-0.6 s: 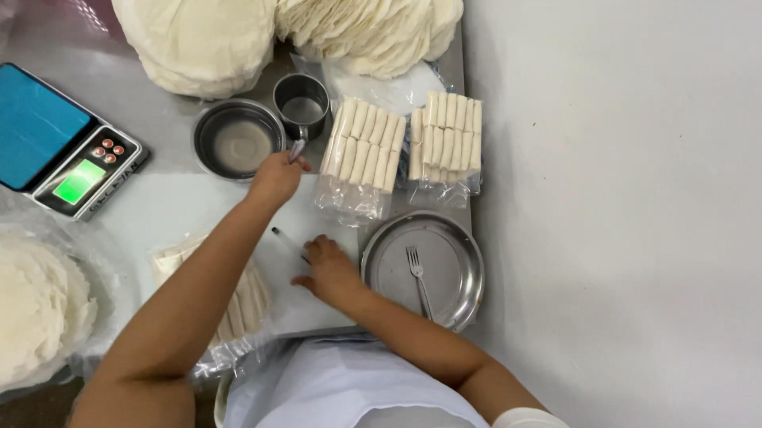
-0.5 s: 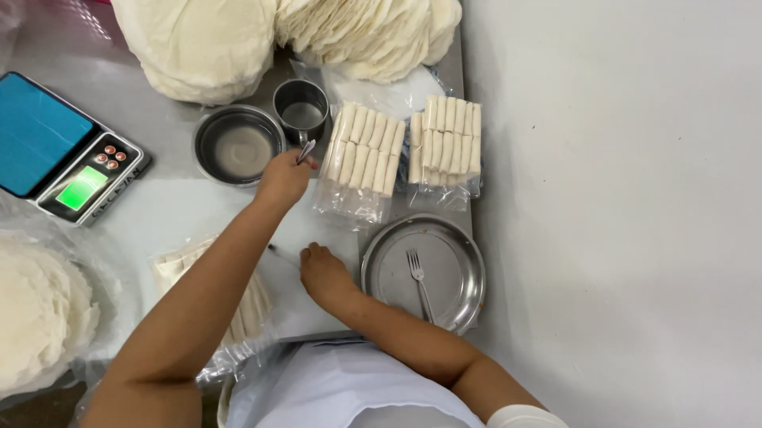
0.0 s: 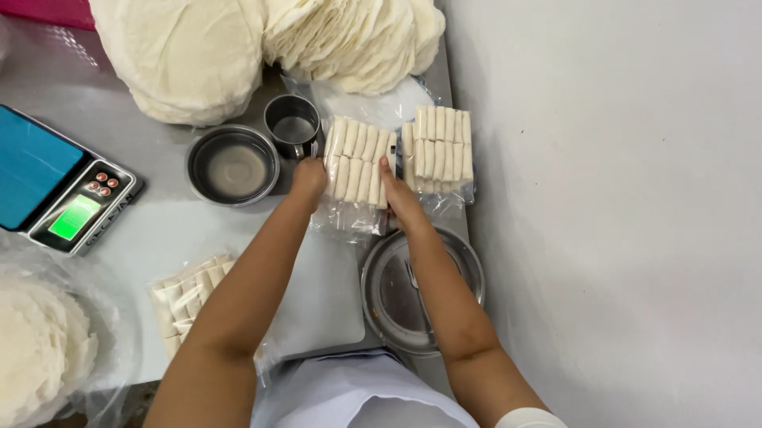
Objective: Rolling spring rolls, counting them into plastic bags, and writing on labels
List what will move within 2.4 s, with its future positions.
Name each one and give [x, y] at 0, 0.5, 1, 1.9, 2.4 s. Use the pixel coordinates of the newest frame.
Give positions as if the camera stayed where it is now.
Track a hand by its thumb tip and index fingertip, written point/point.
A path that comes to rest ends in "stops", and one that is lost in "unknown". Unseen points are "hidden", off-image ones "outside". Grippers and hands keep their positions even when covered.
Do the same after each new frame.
pen with black tip: [392, 159] [382, 206] [409, 236] [430, 172] [342, 269]
white label strip: [314, 150] [294, 229] [264, 347] [237, 283] [156, 319]
bagged spring rolls: [356, 170] [345, 223] [308, 296] [279, 307] [279, 307]
bagged spring rolls: [443, 147] [443, 147] [443, 147] [369, 184] [270, 294]
bagged spring rolls: [413, 162] [413, 162] [413, 162] [330, 216] [211, 325]
left hand: [323, 159]/[328, 164] [307, 213]/[318, 208] [260, 333]/[272, 299] [242, 284]/[265, 262] [169, 314]/[176, 297]
right hand: [379, 155]/[373, 186] [345, 222]/[351, 225] [393, 228]/[397, 232] [414, 210]/[414, 213] [297, 297]/[308, 280]

